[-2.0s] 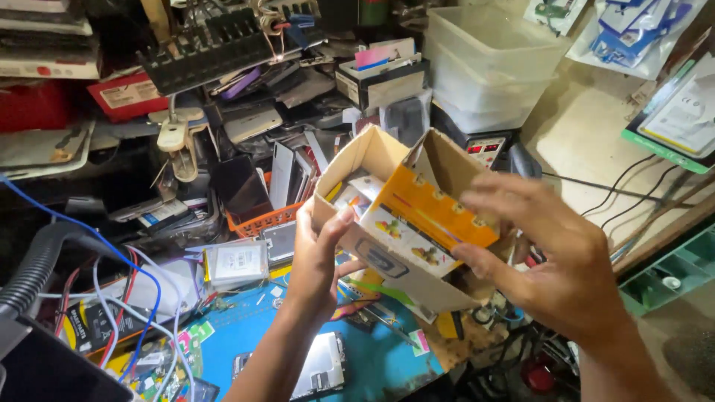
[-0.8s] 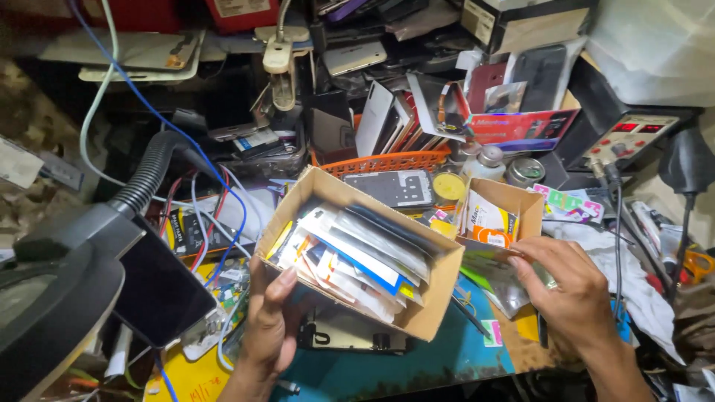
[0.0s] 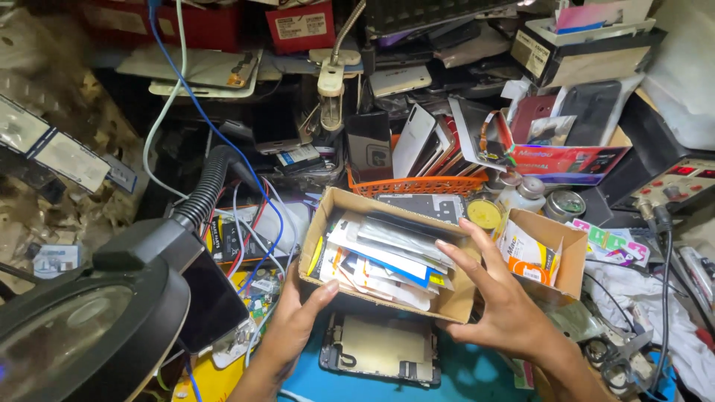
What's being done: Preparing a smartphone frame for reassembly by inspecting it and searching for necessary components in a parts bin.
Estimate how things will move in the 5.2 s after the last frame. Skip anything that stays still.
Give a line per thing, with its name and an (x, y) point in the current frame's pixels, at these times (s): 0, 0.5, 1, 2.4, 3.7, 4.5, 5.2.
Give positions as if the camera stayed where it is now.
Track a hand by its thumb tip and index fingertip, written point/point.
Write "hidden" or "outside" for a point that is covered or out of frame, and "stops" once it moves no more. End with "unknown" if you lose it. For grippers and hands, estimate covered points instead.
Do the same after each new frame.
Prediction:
bunch of spare-part packets: (397, 240) (397, 240) (410, 240) (402, 224) (410, 225) (373, 196) (339, 181)
left hand: (334, 283)/(321, 249) (361, 267)/(354, 234) (379, 257)/(377, 253) (370, 215)/(384, 209) (373, 214)/(388, 210) (379, 196)/(395, 191) (326, 172)/(349, 157)
right hand: (452, 325)/(437, 246) (441, 332)/(425, 251) (431, 267)/(424, 235) (424, 255)/(426, 249) (437, 253)/(435, 250) (396, 213)/(381, 206) (400, 261)/(389, 239)

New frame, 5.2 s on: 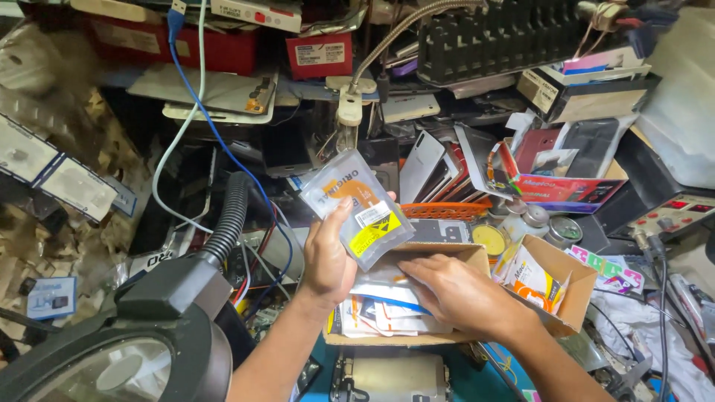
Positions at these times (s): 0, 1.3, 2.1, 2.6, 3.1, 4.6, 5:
bunch of spare-part packets: (357, 209) (371, 212) (346, 206) (340, 204) (357, 204) (335, 199) (329, 197)
left hand: (347, 201)/(367, 185) (357, 210)/(374, 195) (352, 203)/(361, 180) (338, 203)/(347, 186) (352, 208)/(350, 180) (333, 206)/(337, 194) (329, 206)/(322, 190)
right hand: (413, 289)/(400, 266) (517, 193)/(510, 179) (404, 318)/(400, 290) (491, 242)/(477, 237) (437, 241)/(446, 225) (421, 299)/(405, 262) (454, 262)/(438, 251)

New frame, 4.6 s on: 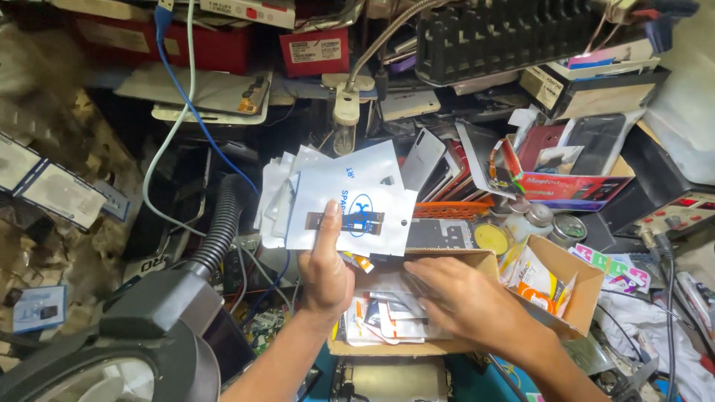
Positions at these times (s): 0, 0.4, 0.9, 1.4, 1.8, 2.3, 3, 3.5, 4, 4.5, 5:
bunch of spare-part packets: (335, 201) (329, 198) (373, 215) (345, 208) (330, 208) stops
left hand: (333, 208)/(337, 195) (329, 209)/(321, 191) (377, 233)/(396, 216) (344, 214)/(352, 204) (327, 212)/(328, 193) (320, 211)/(324, 196) (319, 209)/(320, 192) (325, 212)/(332, 202) (326, 211)/(332, 202) (327, 210)/(328, 192) (326, 209)/(326, 191)
right hand: (425, 302)/(408, 264) (458, 264)/(442, 253) (440, 218)/(439, 202) (441, 240)/(446, 221) (448, 304)/(430, 275) (441, 276)/(423, 261) (449, 287)/(422, 272) (451, 288)/(419, 265) (399, 293)/(395, 274) (403, 294)/(394, 277) (397, 333)/(392, 290)

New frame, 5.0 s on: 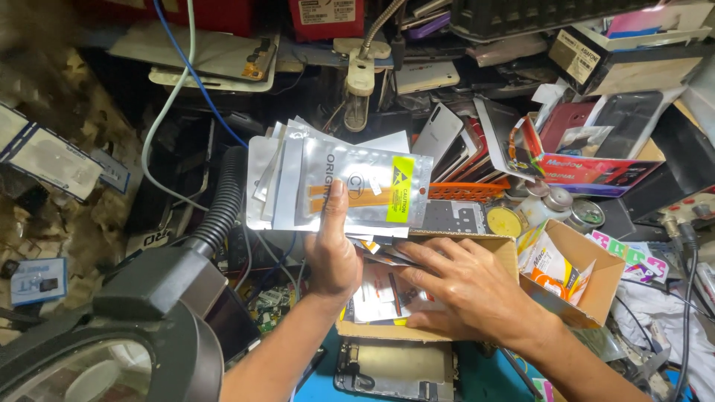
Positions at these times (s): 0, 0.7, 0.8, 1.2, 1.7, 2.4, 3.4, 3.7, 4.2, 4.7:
right hand: (407, 318)/(403, 274) (412, 327)/(412, 283) (411, 320)/(415, 281) (423, 293)/(407, 267) (405, 315)/(395, 290) (412, 312)/(396, 271) (438, 279)/(414, 265) (440, 275)/(411, 257) (456, 266)/(415, 263) (424, 304)/(408, 285)

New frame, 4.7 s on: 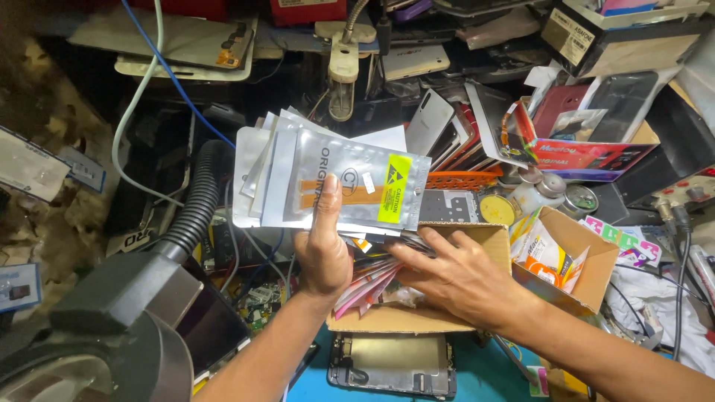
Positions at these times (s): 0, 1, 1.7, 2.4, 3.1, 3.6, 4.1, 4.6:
large open cardboard box: (419, 280) (419, 280) (419, 280) (422, 276) (452, 282) (411, 279) (410, 285) (404, 265)
bunch of spare-part packets: (330, 174) (332, 177) (344, 197) (445, 257) (471, 266) stops
translucent plastic tub: (695, 61) (695, 61) (695, 61) (695, 61) (695, 61) outside outside outside
left hand: (332, 184)/(328, 161) (335, 186)/(327, 160) (358, 206)/(355, 193) (429, 268)/(427, 242) (420, 275)/(421, 231) (364, 283)/(323, 219) (358, 278)/(319, 223) (323, 273)/(305, 208)
right hand: (416, 296)/(399, 277) (422, 267)/(425, 269) (464, 332)/(447, 328) (485, 349)/(487, 329) outside outside outside outside

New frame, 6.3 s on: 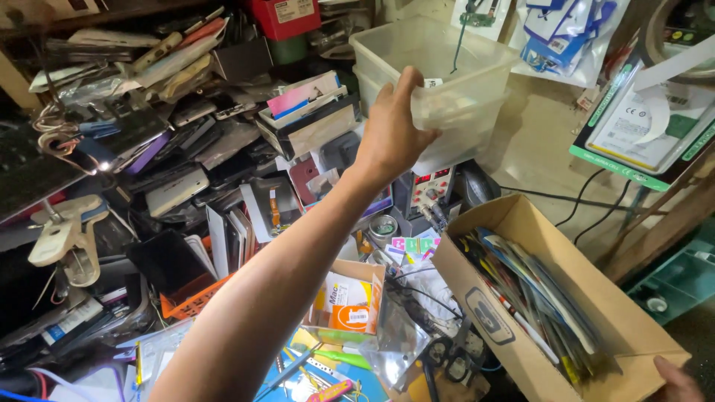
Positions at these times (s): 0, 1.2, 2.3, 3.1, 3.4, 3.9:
large open cardboard box: (547, 301) (446, 129) (274, 194) stops
translucent plastic tub: (433, 95) (334, 292) outside outside (208, 395) outside
left hand: (437, 133)/(420, 92) outside outside outside outside outside
right hand: (658, 364)/(652, 358) (437, 181)/(511, 131) (283, 397)/(253, 335) (294, 340)/(257, 314) (254, 323)/(198, 318) (228, 331)/(170, 344)

